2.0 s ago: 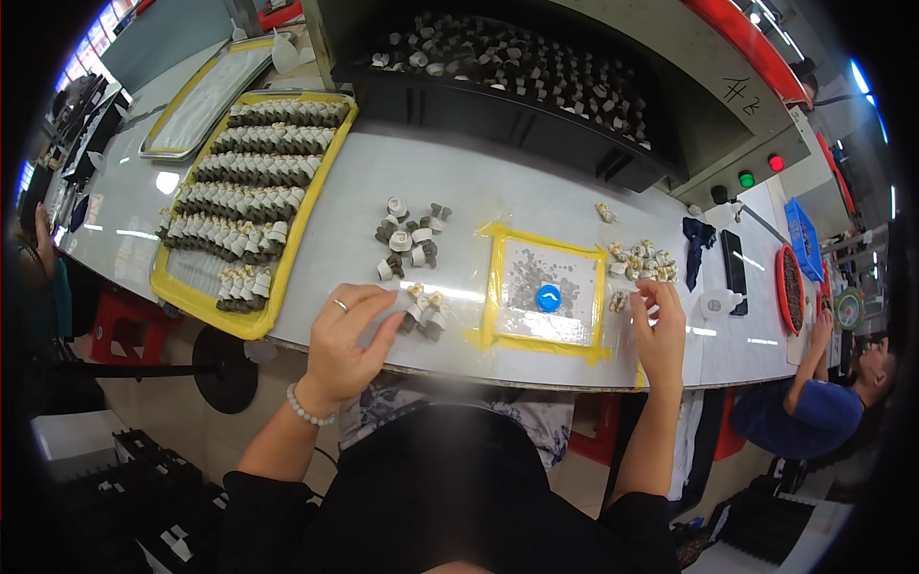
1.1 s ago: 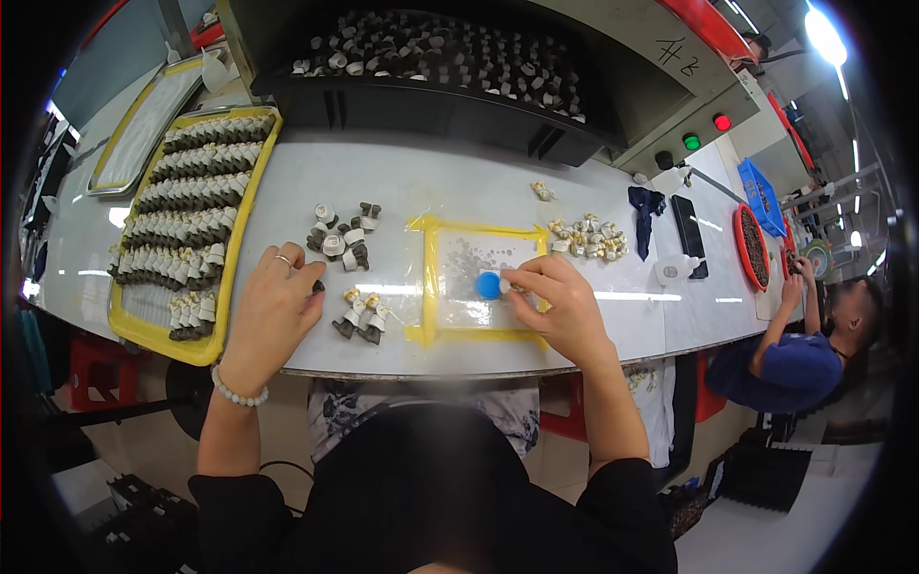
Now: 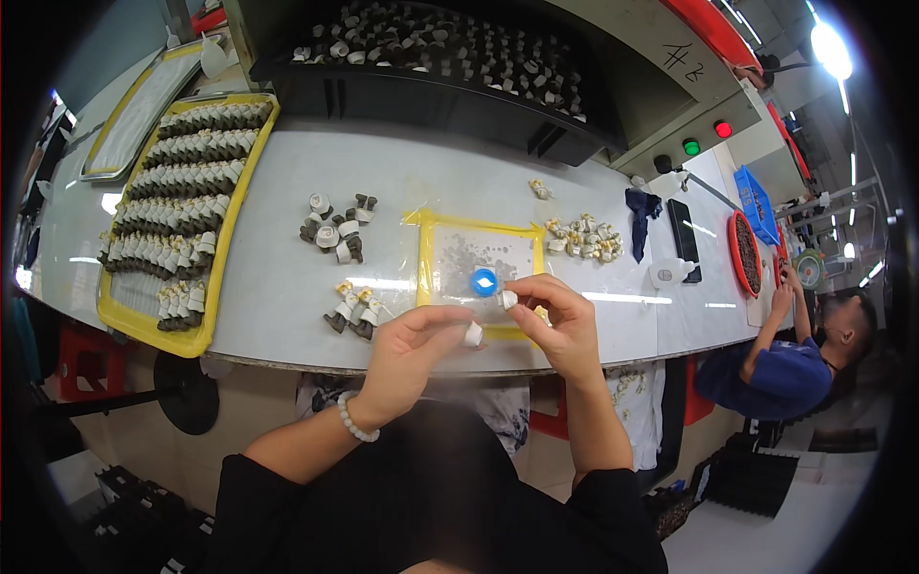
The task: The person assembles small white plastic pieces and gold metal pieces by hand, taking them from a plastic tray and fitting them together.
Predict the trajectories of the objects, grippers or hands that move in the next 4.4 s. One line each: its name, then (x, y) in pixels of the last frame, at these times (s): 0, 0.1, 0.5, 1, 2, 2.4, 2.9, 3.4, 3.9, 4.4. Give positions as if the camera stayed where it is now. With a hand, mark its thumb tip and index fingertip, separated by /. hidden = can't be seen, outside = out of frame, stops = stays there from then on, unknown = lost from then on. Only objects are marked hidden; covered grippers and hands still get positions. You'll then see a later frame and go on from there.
white and gold figurine top: (508, 298) (508, 301) (494, 279) (493, 317) (348, 275) (333, 286) hidden hidden hidden (335, 293)
white figurine base with dark legs: (471, 334) (471, 332) (467, 332) (468, 320) (335, 287) (328, 302) hidden hidden hidden (328, 312)
white and gold figurine top: hidden hidden hidden hidden (558, 245) (558, 254) (535, 289) (506, 282) (488, 277) (500, 310)
white figurine base with dark legs: (349, 250) (349, 250) (349, 250) (349, 250) (349, 250) (349, 250) (349, 250) (368, 256) (401, 267) (475, 322)
left hand: (453, 331)/(468, 312) (455, 328)/(467, 310) (451, 326)/(460, 309) (448, 323)/(458, 304) (345, 312)/(341, 286) (319, 318)/(317, 301) (355, 266)/(353, 242) (365, 262)/(366, 238) (406, 289)/(411, 256) (461, 338)/(464, 307)
right hand: (510, 311)/(506, 287) (510, 312)/(508, 287) (506, 287)/(501, 268) (500, 325)/(493, 304) (574, 258)/(571, 240) (566, 263)/(563, 247) (543, 299)/(543, 281) (520, 296)/(517, 274) (499, 288)/(493, 269) (507, 320)/(501, 296)

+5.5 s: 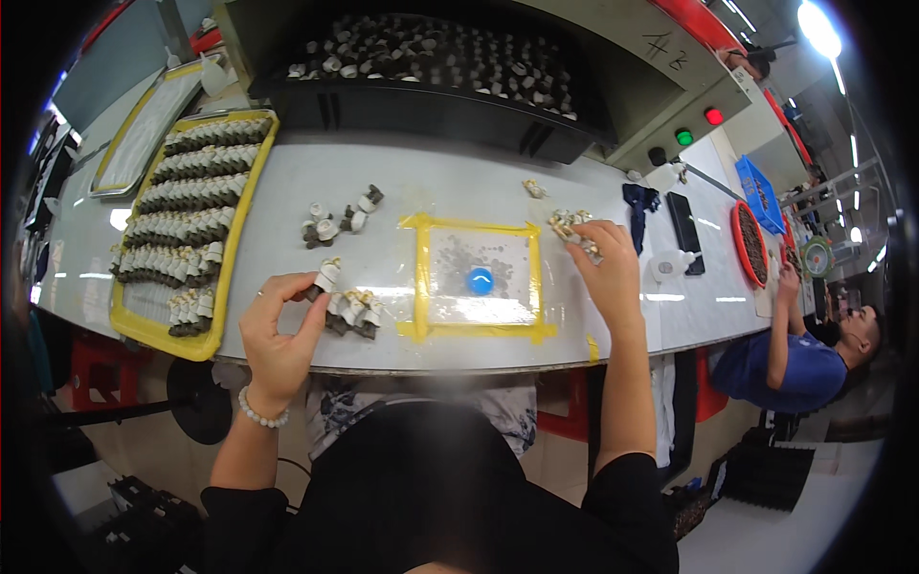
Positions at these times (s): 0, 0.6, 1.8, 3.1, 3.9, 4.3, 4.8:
white and gold figurine top: (332, 267) (318, 290) stops
white figurine base with dark legs: (320, 286) (311, 309) stops
white and gold figurine top: (572, 237) (563, 232) (529, 288) (498, 308) (472, 332) (297, 282) (310, 282)
white figurine base with dark legs: (310, 232) (310, 232) (442, 319) (472, 317) (452, 336) (286, 299) (304, 297)
left hand: (331, 306)/(322, 284) (310, 288)/(299, 268) (438, 337)/(435, 301) (458, 332)/(457, 309) (429, 347)/(427, 322) (290, 307)/(280, 292) (326, 324)/(311, 301)
right hand: (574, 249)/(578, 234) (571, 253)/(562, 236) (539, 302)/(536, 278) (502, 315)/(500, 297) (483, 353)/(477, 321) (406, 339)/(391, 303) (395, 334)/(372, 311)

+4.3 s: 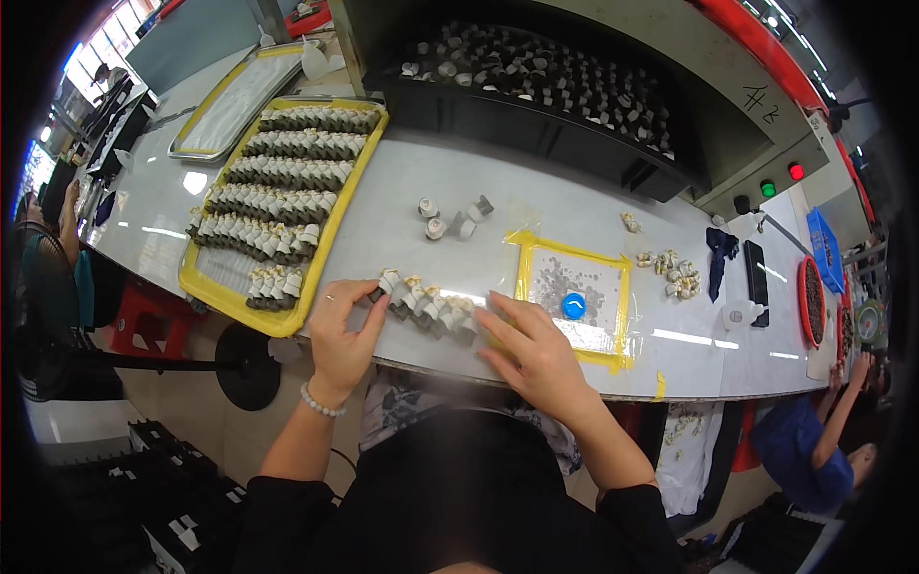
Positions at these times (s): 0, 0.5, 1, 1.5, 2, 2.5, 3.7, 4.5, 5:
white and gold figurine top: (415, 288) (421, 289) (426, 284) (428, 282) (435, 285) hidden hidden hidden hidden
white and gold figurine top: (391, 277) (405, 279) (411, 276) (411, 276) (421, 274) (431, 272) hidden hidden hidden
white figurine base with dark legs: (379, 291) (399, 293) (404, 294) (404, 293) (412, 292) hidden hidden hidden hidden
white figurine base with dark legs: (435, 228) (435, 228) (435, 228) (435, 228) (435, 228) (435, 228) (435, 228) (433, 231) (450, 288)
left hand: (379, 299)/(371, 283) (414, 321)/(403, 297) (465, 350)/(428, 294) (434, 334)/(429, 299) (451, 347)/(439, 301) (458, 335)/(438, 293) (249, 290)/(221, 274) (439, 253)/(434, 221) (446, 301)/(453, 276)
right hand: (489, 349)/(482, 312) (480, 342)/(463, 317) (475, 340)/(475, 323) (477, 345)/(472, 328) (473, 335)/(474, 324) (517, 364)/(516, 354) unknown

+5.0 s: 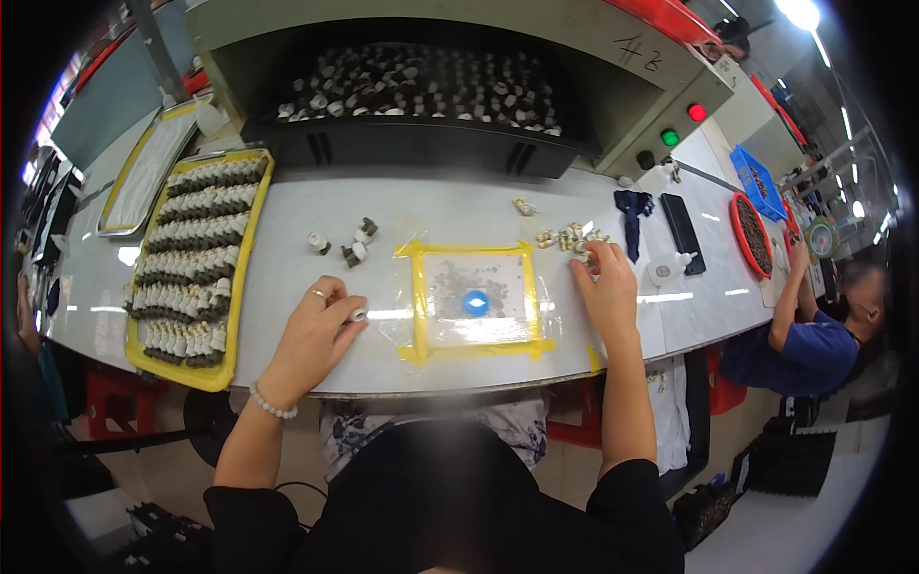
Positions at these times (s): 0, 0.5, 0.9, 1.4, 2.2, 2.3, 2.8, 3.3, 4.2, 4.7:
white figurine base with dark legs: (356, 313) (389, 330) (434, 323) (442, 329) (449, 329) (450, 331) (448, 330) (449, 334) hidden hidden
white and gold figurine top: (584, 257) (535, 297) (530, 303) (519, 304) (483, 301) (482, 302) (480, 310) (465, 331) hidden hidden
white figurine base with dark legs: (353, 253) (353, 253) (353, 253) (353, 253) (353, 253) (353, 253) (353, 253) (353, 253) (353, 253) (374, 283)
white and gold figurine top: hidden hidden hidden hidden hidden hidden hidden hidden (542, 267) (527, 289)
left hand: (357, 326)/(358, 300) (384, 318)/(407, 317) (427, 326)/(444, 306) (437, 339)/(447, 313) (440, 340)/(443, 317) (439, 342)/(442, 319) (440, 339)/(441, 320) (445, 346)/(446, 329) (362, 278)/(348, 253) (381, 288)/(382, 274)
right hand: (584, 266)/(588, 249) (547, 307)/(536, 280) (536, 316)/(522, 290) (530, 312)/(539, 300) (498, 309)/(490, 288) (497, 308)/(487, 290) (495, 321)/(483, 294) (475, 342)/(465, 316) (563, 271)/(553, 258) (535, 304)/(524, 282)

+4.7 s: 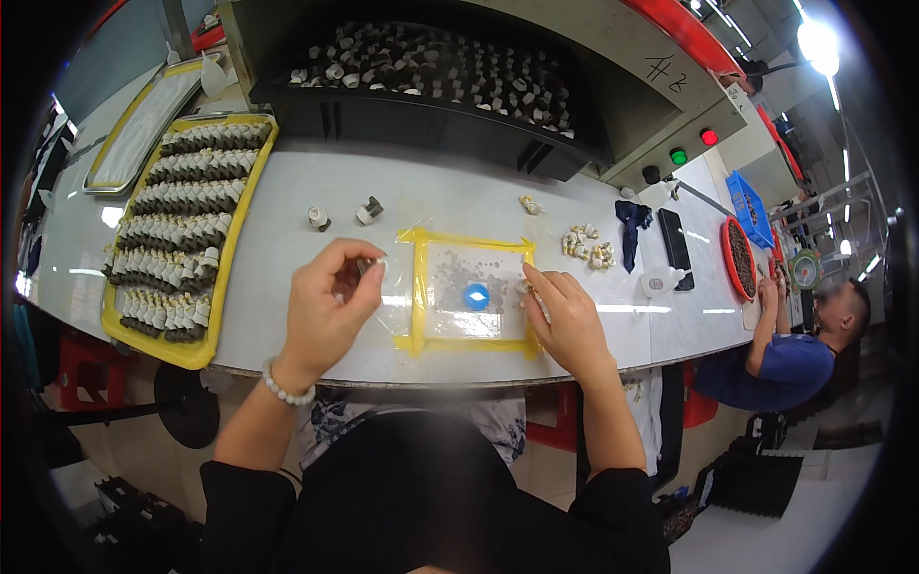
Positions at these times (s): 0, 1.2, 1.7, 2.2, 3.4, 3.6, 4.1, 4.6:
white figurine base with dark legs: (372, 267) (447, 320) (448, 318) (450, 324) (319, 308) stops
white and gold figurine top: (526, 287) (477, 293) (480, 303) (462, 322) (323, 288) stops
white figurine base with dark legs: (319, 218) (319, 218) (319, 218) (319, 218) (319, 218) (316, 227) (402, 306) (450, 322)
white and gold figurine top: hidden hidden hidden hidden (525, 300) (512, 294) (480, 294) (481, 311)
left hand: (378, 273)/(381, 258) (436, 327)/(439, 308) (437, 324)/(440, 306) (440, 332)/(443, 315) (321, 231)/(312, 207) (325, 237)/(322, 217) (406, 324)/(411, 283) (436, 330)/(438, 312)
right hand: (530, 302)/(522, 280) (495, 310)/(482, 290) (491, 316)/(483, 294) (474, 330)/(465, 307) (535, 308)/(530, 287) (523, 307)/(518, 285) (494, 302)/(483, 288) (489, 322)/(480, 297)

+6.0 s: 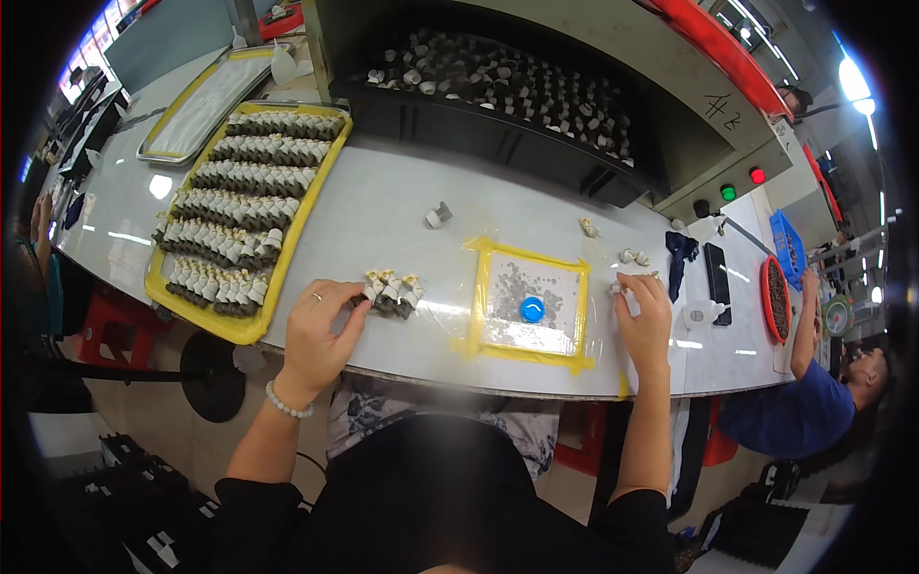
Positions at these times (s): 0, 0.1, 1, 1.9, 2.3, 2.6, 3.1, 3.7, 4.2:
white figurine base with dark legs: (438, 215) (438, 215) (472, 295) (510, 332) (509, 337) (502, 344) (333, 289) (354, 295) (359, 287)
white and gold figurine top: (619, 288) (599, 301) (538, 309) (527, 332) (522, 338) (513, 345) (343, 272) (360, 272) (363, 268)
left hand: (362, 306)/(360, 288) (366, 301)/(361, 281) (477, 311)/(486, 283) (492, 342)/(498, 320) (495, 348)/(499, 329) (492, 354)/(498, 336) (339, 300)/(330, 282) (364, 309)/(360, 284) (367, 302)/(366, 282)
right hand: (623, 298)/(622, 280) (606, 310)/(606, 290) (548, 317)/(544, 300) (533, 342)/(529, 319) (526, 348)/(523, 326) (521, 352)/(513, 333) (452, 335)/(442, 293) (426, 315)/(409, 286) (417, 321)/(406, 296)

